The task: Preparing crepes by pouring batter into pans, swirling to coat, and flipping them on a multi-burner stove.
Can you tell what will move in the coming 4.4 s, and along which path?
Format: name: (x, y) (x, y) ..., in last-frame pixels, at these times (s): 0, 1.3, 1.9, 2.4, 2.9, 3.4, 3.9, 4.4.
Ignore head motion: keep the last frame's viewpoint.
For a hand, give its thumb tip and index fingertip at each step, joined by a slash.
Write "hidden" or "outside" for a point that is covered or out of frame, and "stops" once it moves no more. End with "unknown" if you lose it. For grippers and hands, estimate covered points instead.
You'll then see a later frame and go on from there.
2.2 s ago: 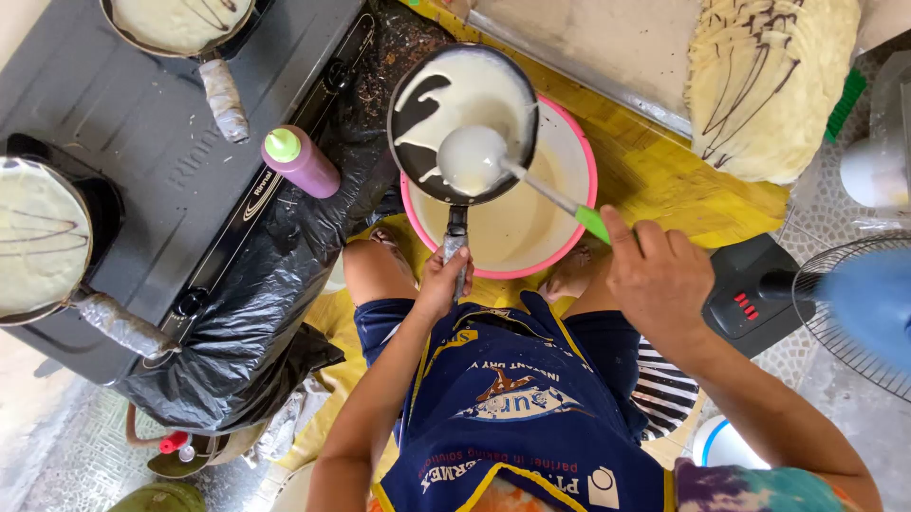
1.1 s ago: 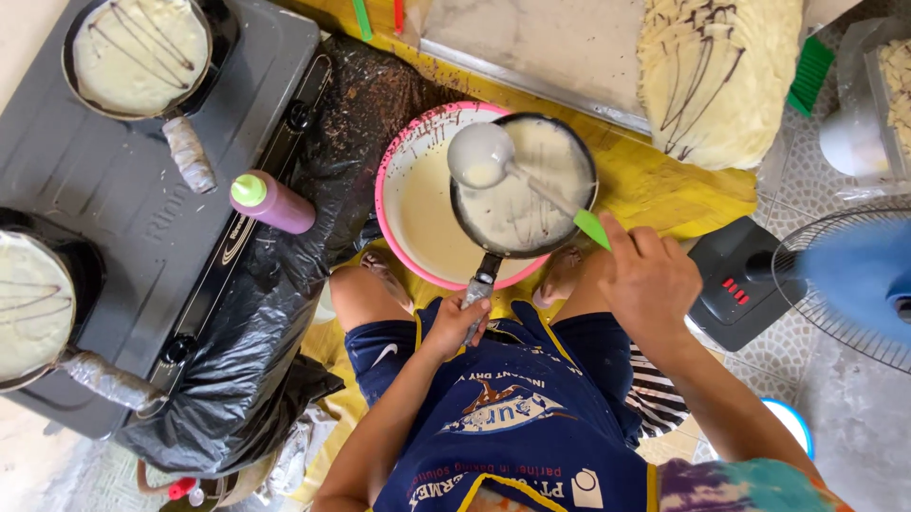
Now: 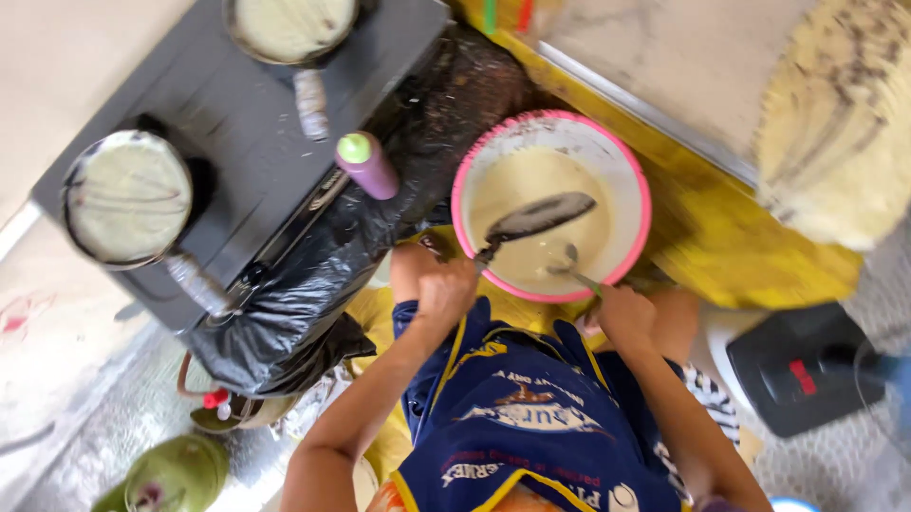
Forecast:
small black frying pan with wrapped handle: (541, 218) (136, 188) (135, 211) (138, 197) stops
small black frying pan with wrapped handle: (128, 199) (99, 134) (732, 145) (823, 173) (813, 92) (231, 224) (347, 223) (583, 250)
purple squeeze bottle with green cap: (367, 166) (367, 166) (367, 166) (367, 166) (367, 166) (367, 166) (473, 159) (608, 246)
left hand: (463, 272)/(464, 275) (224, 260)/(242, 268) (153, 277)/(197, 270) unknown
right hand: (604, 306)/(596, 297) (298, 216)/(277, 221) (715, 272)/(700, 282) (792, 295)/(849, 263) (725, 237)/(717, 253) (420, 217)/(439, 210) (448, 177)/(475, 137) (611, 280)/(631, 238)

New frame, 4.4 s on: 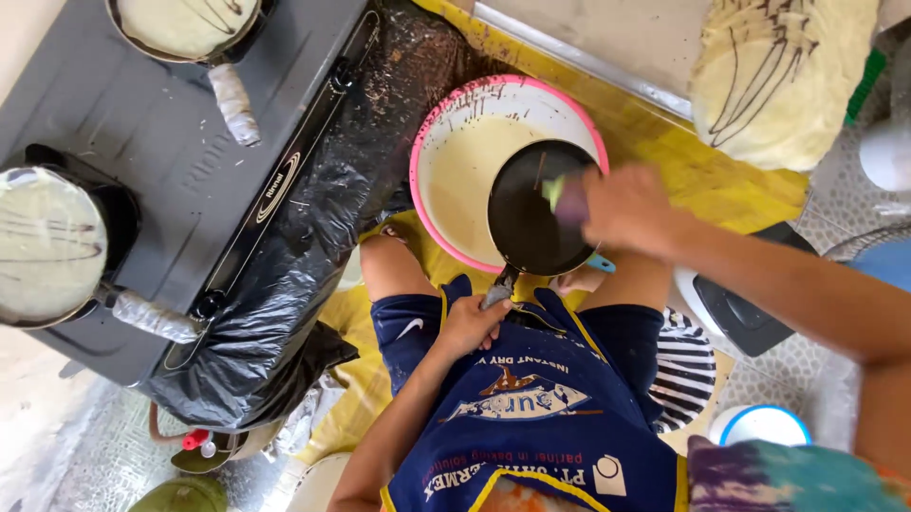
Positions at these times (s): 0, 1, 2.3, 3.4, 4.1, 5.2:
small black frying pan with wrapped handle: (547, 208) (51, 326) (490, 170) (517, 143) (547, 177) (486, 163)
ladle with green handle: (598, 262) (598, 262) (568, 189) (548, 170) (605, 165) (583, 204)
purple squeeze bottle with green cap: (572, 199) (296, 178) stops
left hand: (506, 302)/(497, 319) (286, 382)/(291, 375) (452, 245)/(445, 265) (484, 230)/(488, 256) (499, 270)/(488, 288) (443, 258)/(414, 266)
right hand: (581, 233)/(593, 187) (293, 212)/(306, 150) (642, 240)/(635, 205) (633, 239)/(618, 205) (663, 244)/(665, 211) (623, 255)/(627, 227)

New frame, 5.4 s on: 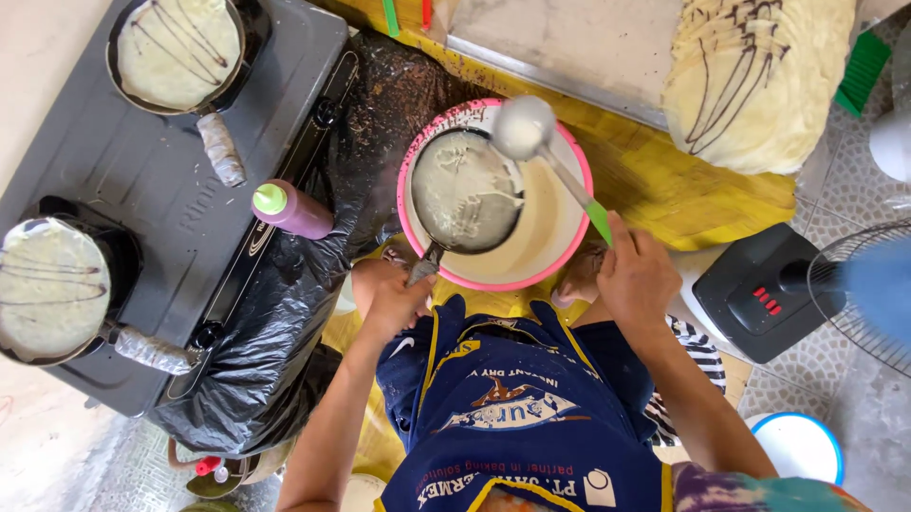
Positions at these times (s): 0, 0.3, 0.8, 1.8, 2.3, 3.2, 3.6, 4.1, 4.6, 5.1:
small black frying pan with wrapped handle: (467, 191) (494, 187) (474, 191) (449, 194) (300, 41) (190, 53) stops
small black frying pan with wrapped handle: (177, 51) (177, 51) (177, 51) (177, 51) outside (711, 91) outside outside (342, 113) (199, 313)
ladle with green handle: (555, 168) (536, 146) (563, 225) (556, 272) stops
left hand: (437, 280)/(429, 300) (451, 276)/(448, 297) (431, 278)/(405, 288) (452, 274)/(439, 295) (353, 160)/(370, 184) (402, 196)/(447, 209) (462, 263)/(486, 280) (495, 259)/(506, 270) (485, 232)/(467, 225) (319, 397)/(316, 414)
right hand: (614, 251)/(611, 217) (614, 226)/(595, 194) (601, 272)/(601, 245) (300, 134)/(318, 146) (239, 81)/(243, 86) (706, 221)/(687, 207) (803, 61)/(843, 19) (830, 14)/outside (473, 211)/(465, 245) (287, 232)/(309, 179)

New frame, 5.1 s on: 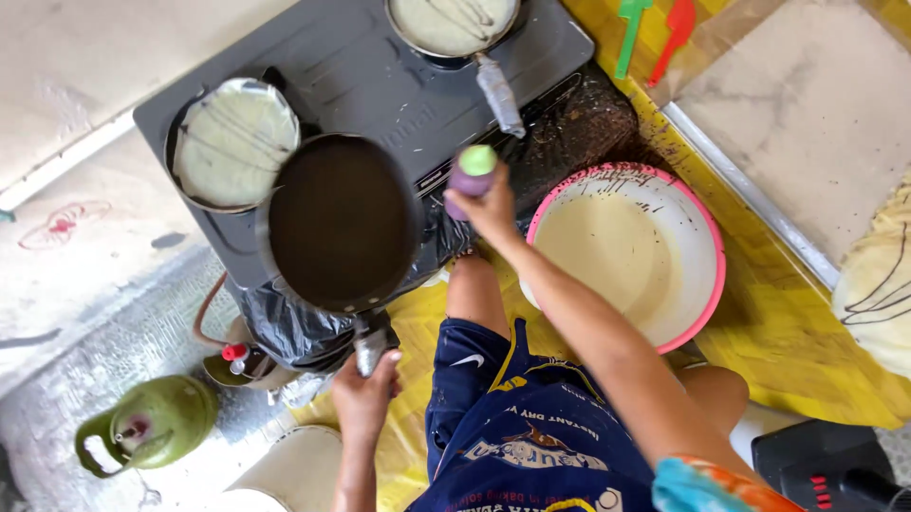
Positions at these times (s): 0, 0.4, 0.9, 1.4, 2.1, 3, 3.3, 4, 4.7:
small black frying pan with wrapped handle: (339, 223) (588, 260) (646, 285) (423, 163) (614, 188) (595, 231) (593, 241) (618, 225) (628, 203)
ladle with green handle: (649, 355) (649, 355) (649, 355) (649, 355) hidden (635, 336) (675, 312) (693, 275) (698, 274)
purple squeeze bottle with green cap: (471, 181) (630, 322) (722, 332) (573, 170) (479, 172) stops
left hand: (399, 352)/(387, 365) (536, 352)/(522, 361) (586, 365)/(565, 374) (460, 312)/(445, 316) (545, 305)/(516, 294) (527, 321)/(499, 322) (519, 313)/(487, 308) (560, 278)/(539, 295) (576, 307)/(572, 320)
right hand: (445, 194)/(487, 158) (613, 339)/(629, 298) (705, 348)/(735, 312) (545, 189)/(597, 148) (637, 181)/(640, 186) (652, 360)/(656, 362) (719, 352)/(715, 353) (747, 361)/(750, 328) (764, 375)/(762, 342)

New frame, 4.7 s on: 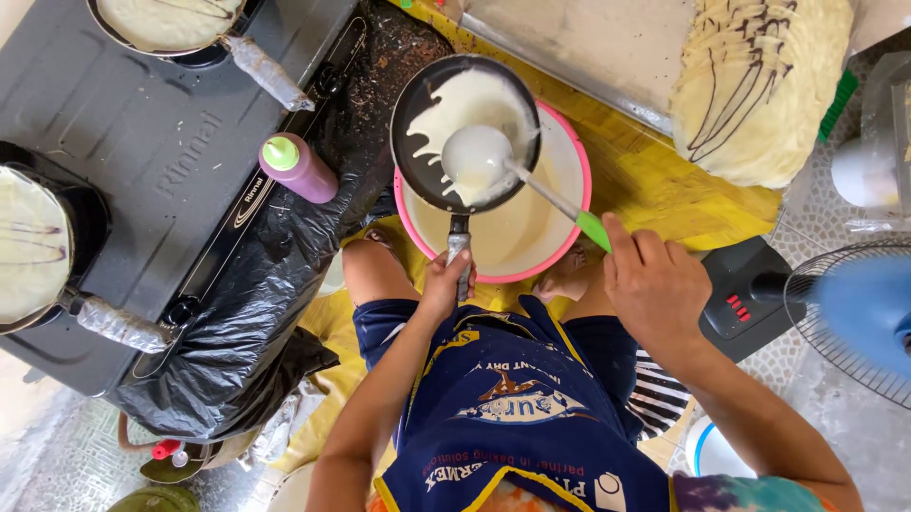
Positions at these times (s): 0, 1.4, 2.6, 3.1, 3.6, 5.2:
small black frying pan with wrapped handle: (28, 247) (28, 247) (28, 247) (28, 247) outside outside
small black frying pan with wrapped handle: (464, 132) (561, 176) (487, 189) (517, 196) (159, 168) outside
ladle with green handle: (527, 179) (567, 169) (528, 252) (558, 269) stops
left hand: (468, 250)/(471, 264) (513, 290)/(507, 298) (411, 256)/(413, 260) (403, 256)/(396, 260) (212, 273)/(238, 282) unknown
right hand: (620, 245)/(606, 217) (634, 254)/(638, 226) (552, 267)/(555, 260) (178, 306)/(201, 300) (72, 235)/(81, 256) (817, 53)/outside

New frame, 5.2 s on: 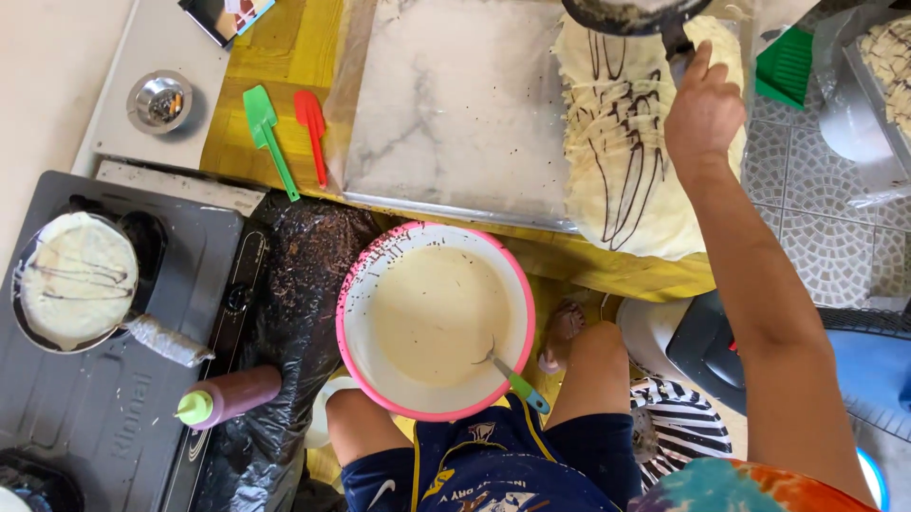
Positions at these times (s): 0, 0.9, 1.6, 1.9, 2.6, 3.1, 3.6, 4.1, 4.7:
small black frying pan with wrapped handle: (633, 11) outside (421, 363) (427, 359) outside (324, 380) (401, 338) (393, 318) (366, 320)
ladle with green handle: (512, 378) (512, 378) (512, 378) (512, 378) (508, 378) (505, 378) (501, 338) (427, 373) (360, 388)
purple squeeze bottle with green cap: (231, 395) (219, 391) (412, 354) (483, 415) (231, 388) (219, 395) stops
right hand: (696, 100)/(712, 41) (225, 433)/(230, 347) (431, 393)/(420, 336) (459, 444)/(475, 377) (225, 433)/(221, 369) (473, 394)/(485, 366) (566, 348)/(575, 342) (526, 397)/(505, 373) (488, 412)/(459, 398)

